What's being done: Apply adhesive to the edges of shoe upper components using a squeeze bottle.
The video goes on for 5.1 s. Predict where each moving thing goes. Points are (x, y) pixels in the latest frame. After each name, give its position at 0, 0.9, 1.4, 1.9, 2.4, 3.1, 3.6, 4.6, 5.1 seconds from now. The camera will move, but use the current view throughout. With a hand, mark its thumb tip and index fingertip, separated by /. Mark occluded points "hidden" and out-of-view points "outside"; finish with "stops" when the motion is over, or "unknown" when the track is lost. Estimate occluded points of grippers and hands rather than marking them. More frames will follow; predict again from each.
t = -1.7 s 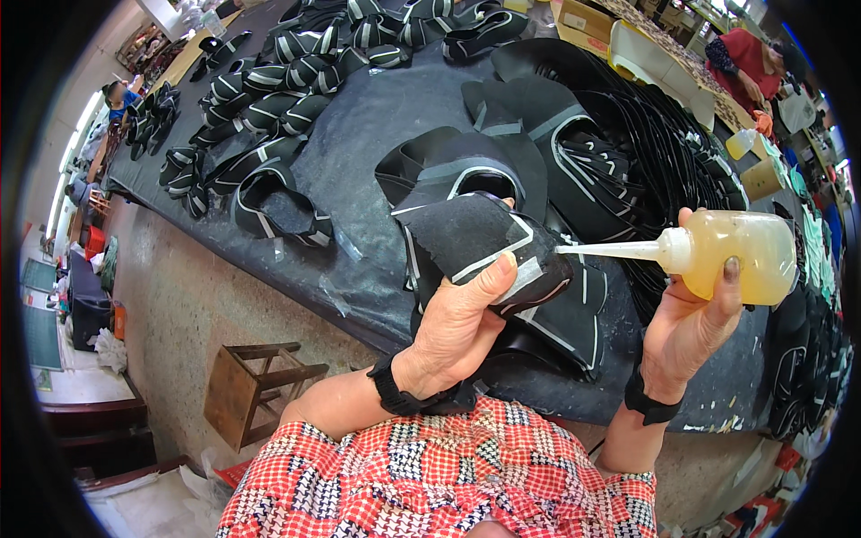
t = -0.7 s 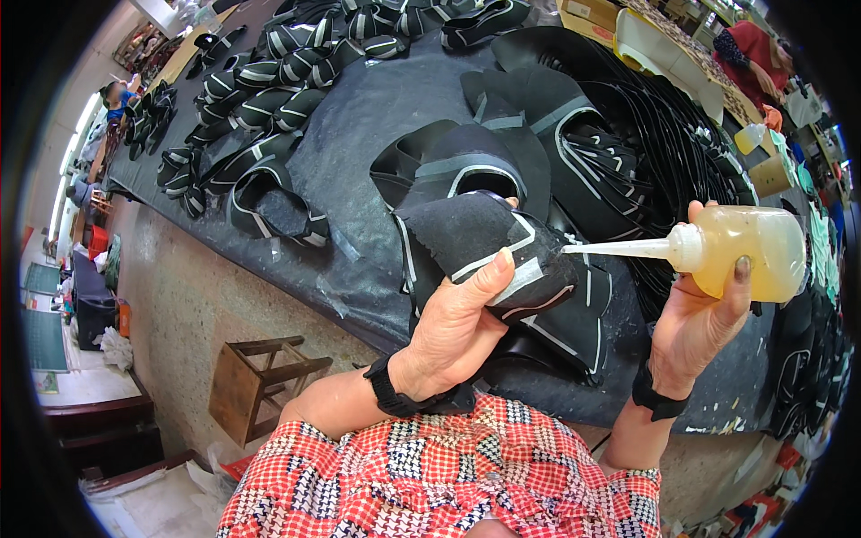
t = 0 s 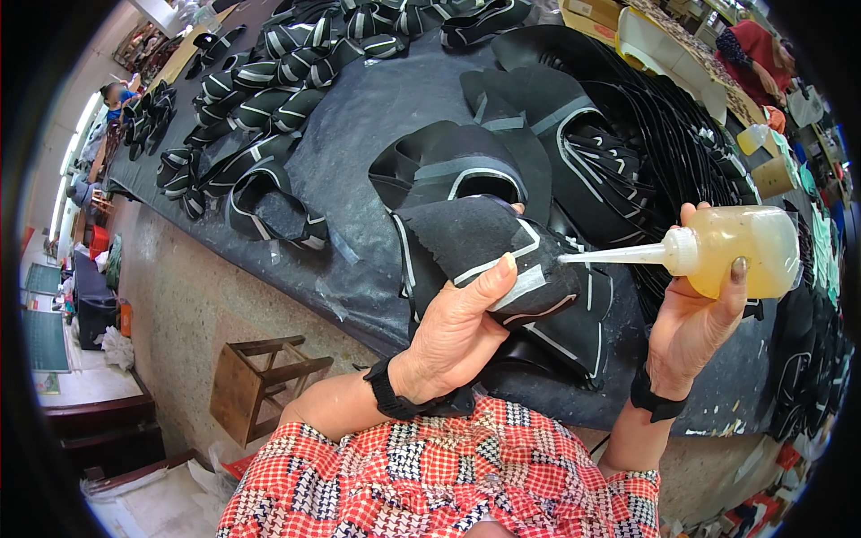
squeeze bottle of yellow glue: (730, 252) (686, 220) (713, 254) (659, 257) (634, 266) (549, 252) (740, 306) (724, 317) (704, 293)
black shoe upper with grey stripes: (487, 253) (371, 42) (344, 120) stops
black shoe upper with grey stripes: hidden (413, 230) (413, 230) (430, 247) (505, 262) (464, 241) (491, 199) (594, 153) (606, 264)
left hand: (497, 252)/(532, 242) outside (304, 161)/(321, 166) (453, 311)/(427, 285) (494, 327)/(510, 291) (454, 285)/(440, 277) (452, 194)/(442, 192) (565, 104)/(575, 106) (654, 191)/(637, 199)
right hand: (743, 260)/(732, 213) (719, 234)/(681, 201) (737, 276)/(711, 235) (690, 265)/(649, 236) (680, 270)/(597, 244) (573, 252)/(530, 240) (701, 331)/(755, 304) (739, 340)/(727, 300) (746, 328)/(683, 261)

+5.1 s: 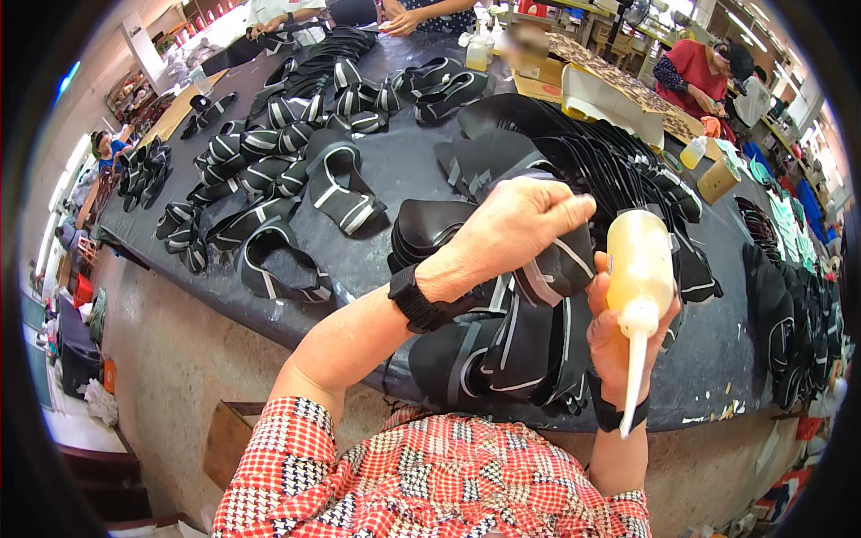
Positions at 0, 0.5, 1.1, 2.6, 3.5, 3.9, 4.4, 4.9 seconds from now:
squeeze bottle of yellow glue: (640, 272) (593, 287) (718, 271) (700, 244) (681, 237) (659, 248) (666, 258) (656, 252)
black shoe upper with grey stripes: (552, 256) (525, 260) (478, 271) (486, 282) (496, 275) (503, 136) (384, 169) (352, 144)
left hand: (579, 205)/(572, 215) (507, 310)/(530, 284) (496, 288)/(503, 266) (498, 289)/(512, 268) (511, 294)/(525, 276) (472, 109)/(486, 92) (375, 174)/(384, 164) (300, 159)/(303, 154)
right hand: (684, 286)/(618, 254) (627, 291)/(588, 271) (732, 286)/(717, 239) (706, 249)/(696, 213) (698, 243)/(682, 215) (682, 261)/(658, 232) (680, 267)/(662, 243) (678, 261)/(655, 233)

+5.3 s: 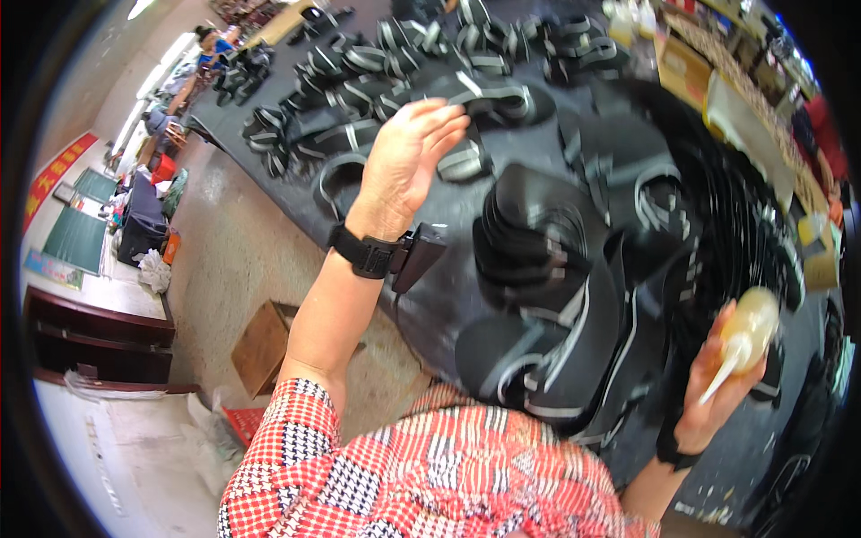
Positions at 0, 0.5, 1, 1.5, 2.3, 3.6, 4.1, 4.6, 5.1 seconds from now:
squeeze bottle of yellow glue: (748, 331) (729, 370) (674, 375) (661, 377) (667, 353) (702, 441) (680, 380) (734, 436) (760, 426)
black shoe upper with grey stripes: (579, 343) (579, 343) (596, 339) (600, 336) (612, 303) (594, 298) (636, 310) (583, 231) (617, 289)
black shoe upper with grey stripes: (632, 336) (632, 336) (632, 336) (617, 352) (589, 376) (663, 394) stops
left hand: (442, 111)/(444, 105) (510, 397)/(515, 379) (562, 378)/(549, 364) (587, 355)/(599, 347) (602, 281)/(609, 283) (581, 292)/(586, 282) (604, 320)/(616, 303) (569, 231)/(579, 210) (625, 301)/(643, 294)
right hand: (760, 354)/(745, 307) (741, 393)/(726, 349) (697, 384)/(663, 352) (657, 394)/(660, 347) (692, 366)/(647, 337) (720, 457)/(699, 424) (706, 401)/(665, 364) (747, 458)/(730, 422) (767, 455)/(764, 391)

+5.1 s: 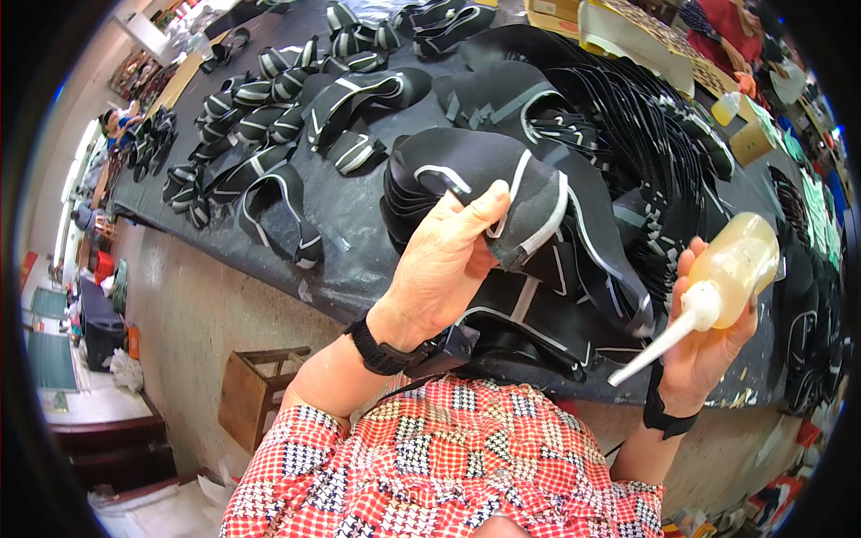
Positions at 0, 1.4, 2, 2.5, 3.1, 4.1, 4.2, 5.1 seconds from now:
squeeze bottle of yellow glue: (728, 272) (596, 217) (597, 204) (640, 224) (740, 241) (734, 225) (732, 222) (730, 217)
black shoe upper with grey stripes: (498, 191) (494, 208) (480, 194) (474, 200) (475, 199) (476, 188) stops
left hand: (500, 192)/(521, 183) (496, 233)/(505, 202) (498, 194)/(513, 196) (497, 196)/(513, 197) (509, 205)/(516, 199) (518, 192)/(525, 190) (518, 192)/(527, 191) (522, 187)/(534, 194)
right hand: (751, 294)/(715, 239) (653, 221)/(578, 199) (638, 212)/(574, 195) (682, 231)/(631, 207) (736, 244)/(740, 204) (726, 223)/(738, 191) (727, 221)/(732, 186) (721, 214)/(734, 179)

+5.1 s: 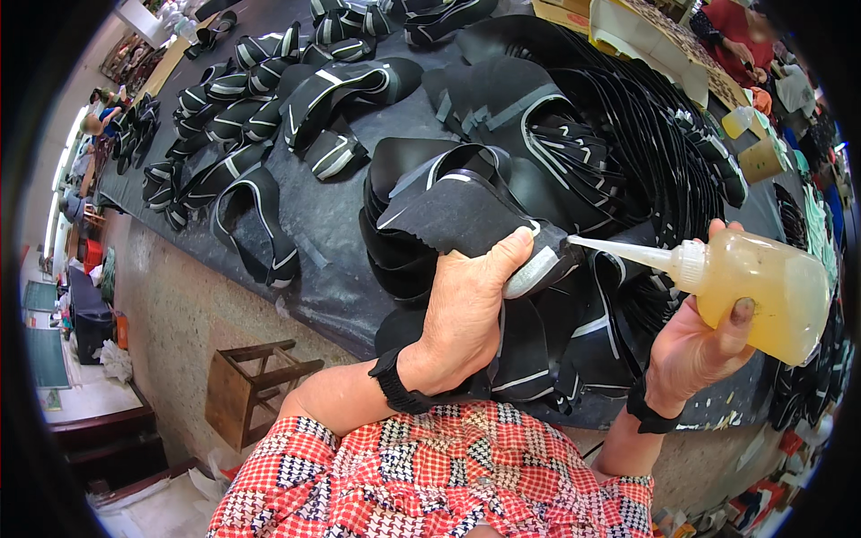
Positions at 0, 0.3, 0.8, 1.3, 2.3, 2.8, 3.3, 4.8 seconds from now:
squeeze bottle of yellow glue: (753, 292) (751, 289) (752, 290) (750, 278) (685, 234) (685, 267) (703, 290) (610, 270)
black shoe upper with grey stripes: (474, 222) (473, 220) (474, 224) (488, 226) outside (292, 106) (300, 126) (300, 126)
black shoe upper with grey stripes: (525, 350) (525, 350) (525, 350) (525, 350) (525, 350) (525, 350) (525, 350) (494, 234)
left hand: (525, 231)/(538, 237) (522, 229)/(534, 233) (520, 227)/(534, 234) (524, 231)/(541, 238) (178, 2)/outside (287, 125)/(295, 110) (287, 191)/(298, 189) (498, 216)/(516, 221)
right hand: (747, 296)/(763, 242) (742, 294)/(759, 239) (747, 302)/(751, 239) (751, 284)/(748, 231) (715, 265)/(670, 208) (703, 299)/(668, 242) (727, 314)/(689, 266) (664, 276)/(586, 254)

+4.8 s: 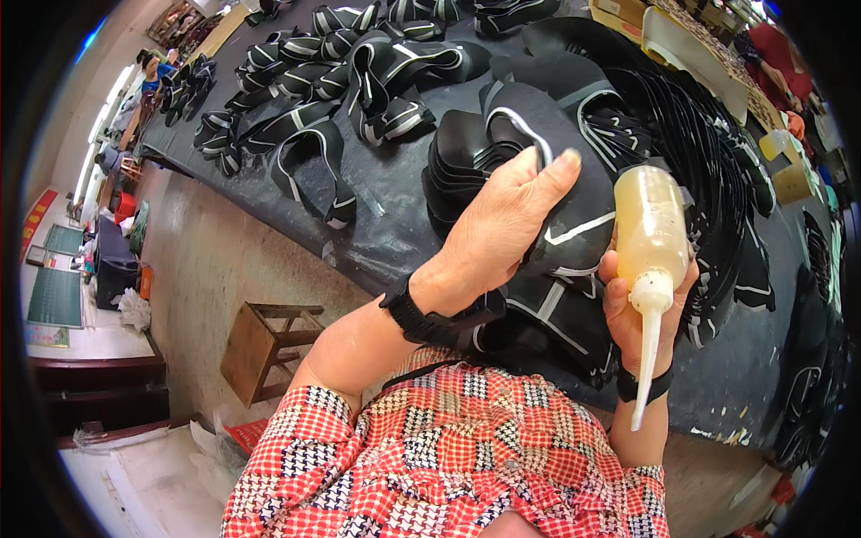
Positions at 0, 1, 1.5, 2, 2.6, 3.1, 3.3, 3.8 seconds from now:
squeeze bottle of yellow glue: (650, 235) (771, 254) (754, 233) (755, 228) (749, 222) (744, 218) (736, 211) (740, 198)
black shoe upper with grey stripes: (558, 182) (553, 232) (545, 230) (546, 215) (547, 210) (542, 213) (545, 213) (535, 217)
left hand: (564, 164)/(576, 177) (588, 277)/(599, 236) (585, 281)/(597, 241) (587, 275)/(599, 232) (593, 271)/(605, 233) (586, 267)/(598, 233) (593, 268)/(604, 232) (568, 223)/(581, 184)
right hand: (695, 247)/(631, 218) (783, 266)/(767, 220) (764, 238)/(749, 201) (763, 231)/(749, 194) unknown

